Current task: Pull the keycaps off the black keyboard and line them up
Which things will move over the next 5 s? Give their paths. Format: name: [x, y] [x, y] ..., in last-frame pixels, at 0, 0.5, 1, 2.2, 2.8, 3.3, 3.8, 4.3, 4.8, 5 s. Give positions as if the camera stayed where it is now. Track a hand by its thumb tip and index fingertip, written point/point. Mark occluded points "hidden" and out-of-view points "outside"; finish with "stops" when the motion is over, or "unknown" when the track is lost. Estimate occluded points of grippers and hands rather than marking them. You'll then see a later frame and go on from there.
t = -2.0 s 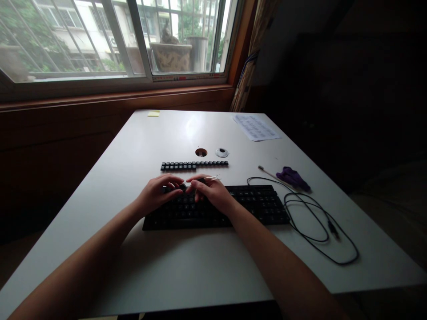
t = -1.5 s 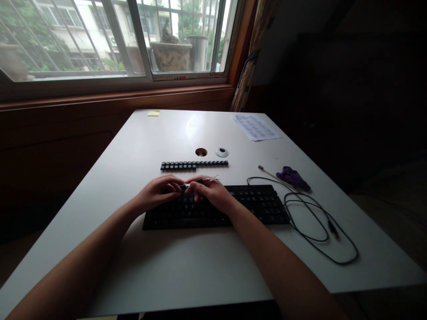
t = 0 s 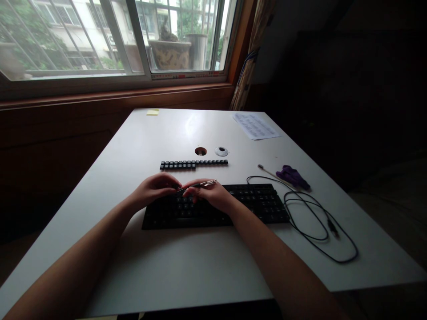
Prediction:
wire keycap puller: [199, 185] [203, 181] [210, 179] [207, 180] [198, 186] [197, 196] [211, 162] [207, 168] [206, 174] [206, 175]
black keycap: [179, 189] [176, 182] [177, 182] [173, 179] [180, 186] [183, 191] [202, 168] [200, 172] stops
left hand: [175, 191]/[178, 184] [175, 186]/[176, 180] [174, 184]/[177, 179] [169, 180]/[171, 178] [177, 189]/[178, 184] [179, 192]/[180, 190] stops
right hand: [190, 190]/[182, 186] [193, 183]/[187, 183] [207, 172]/[204, 182] [200, 179]/[199, 186] [194, 186]/[188, 184] [187, 197]/[183, 192] [203, 171]/[204, 168] [201, 173]/[201, 170] [206, 176]/[200, 172] [206, 176]/[200, 171]

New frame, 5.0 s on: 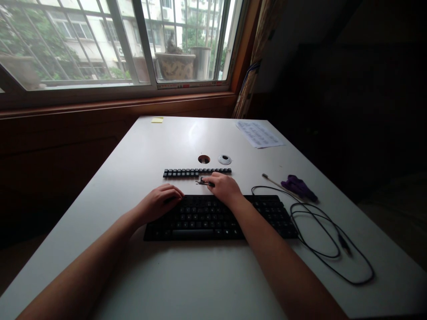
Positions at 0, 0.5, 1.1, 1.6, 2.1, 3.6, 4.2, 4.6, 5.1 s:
wire keycap puller: [209, 184] [210, 181] [209, 178] [207, 186] [207, 186] [209, 184] [217, 174] [220, 177] [207, 197]
right hand: [209, 184]/[203, 180] [212, 183]/[203, 176] [212, 181]/[205, 172] [211, 184]/[201, 179] [210, 183]/[201, 178] [208, 182]/[203, 179] [213, 170]/[209, 171] [216, 171]/[215, 183] [200, 195]/[205, 199]

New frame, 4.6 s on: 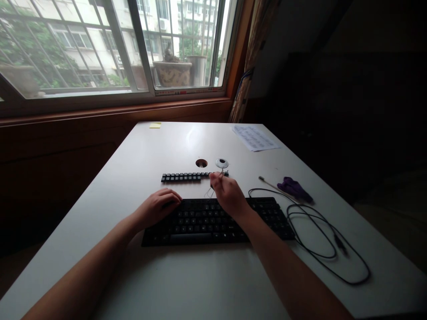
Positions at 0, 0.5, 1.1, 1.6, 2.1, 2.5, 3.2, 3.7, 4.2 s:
wire keycap puller: [217, 180] [205, 201] [216, 192] [216, 194] [212, 196] [217, 192] [217, 192] [206, 195] [204, 197]
black keycap: hidden hidden hidden [206, 209] [206, 209] [206, 209] [201, 203] [187, 202] [185, 202]
left hand: [179, 204]/[181, 205] [178, 204]/[181, 206] [178, 205]/[180, 206] [178, 205]/[180, 206] [178, 205]/[181, 206] [179, 205]/[181, 206] [180, 206]/[184, 204] [184, 208]/[187, 199] [182, 207]/[186, 200]
right hand: [212, 175]/[212, 187] [198, 199]/[203, 203] [208, 188]/[207, 194] [208, 191]/[211, 201] [203, 197]/[209, 204] [207, 192]/[212, 202] [208, 189]/[208, 197] [199, 193]/[197, 196] [198, 195]/[194, 197]

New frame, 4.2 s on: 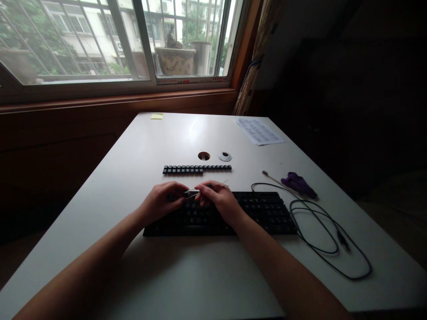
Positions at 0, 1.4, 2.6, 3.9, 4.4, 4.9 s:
wire keycap puller: [206, 189] [208, 192] [205, 199] [217, 175] [218, 176] [214, 182]
black keycap: [187, 194] [187, 194] [187, 195] [209, 176] stops
left hand: [184, 199]/[188, 192] [183, 199]/[183, 191] [187, 201]/[185, 194] [186, 198]/[189, 200] stops
right hand: [200, 187]/[196, 190] [203, 188]/[197, 189] [193, 200]/[190, 194] [211, 179]/[210, 175] [213, 177]/[210, 173] [213, 180]/[207, 176]

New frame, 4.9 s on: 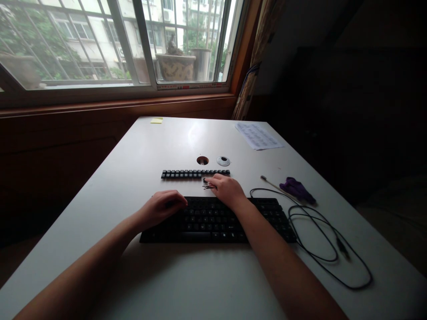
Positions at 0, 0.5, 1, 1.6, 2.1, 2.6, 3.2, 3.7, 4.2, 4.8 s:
right hand: [212, 185]/[206, 180] [212, 184]/[205, 176] [212, 184]/[205, 175] [212, 185]/[205, 175] [213, 182]/[207, 173] [212, 185]/[206, 174] [211, 185]/[205, 174] [211, 185]/[205, 175] [211, 185]/[205, 174] [213, 184]/[207, 171]

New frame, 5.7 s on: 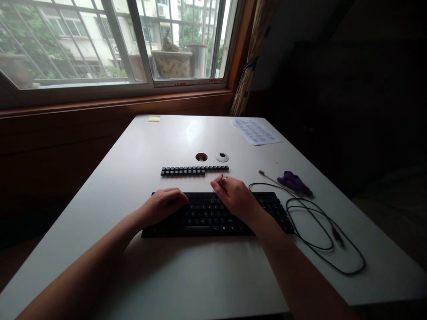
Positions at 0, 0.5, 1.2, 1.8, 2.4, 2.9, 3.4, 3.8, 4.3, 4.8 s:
wire keycap puller: [221, 183] [218, 190] [205, 197] [216, 190] [221, 187] [223, 185] [219, 187] [225, 184] [218, 199] [219, 193]
black keycap: hidden hidden hidden hidden [213, 202] [213, 201] [212, 201] [210, 201] [210, 201] [212, 193]
right hand: [214, 183]/[214, 188] [210, 190]/[210, 195] [202, 196]/[205, 198] [209, 190]/[211, 193] [212, 187]/[214, 195] [214, 184]/[217, 193] [211, 184]/[208, 188] [220, 181]/[219, 188] [212, 206]/[210, 202] [213, 197]/[211, 189]

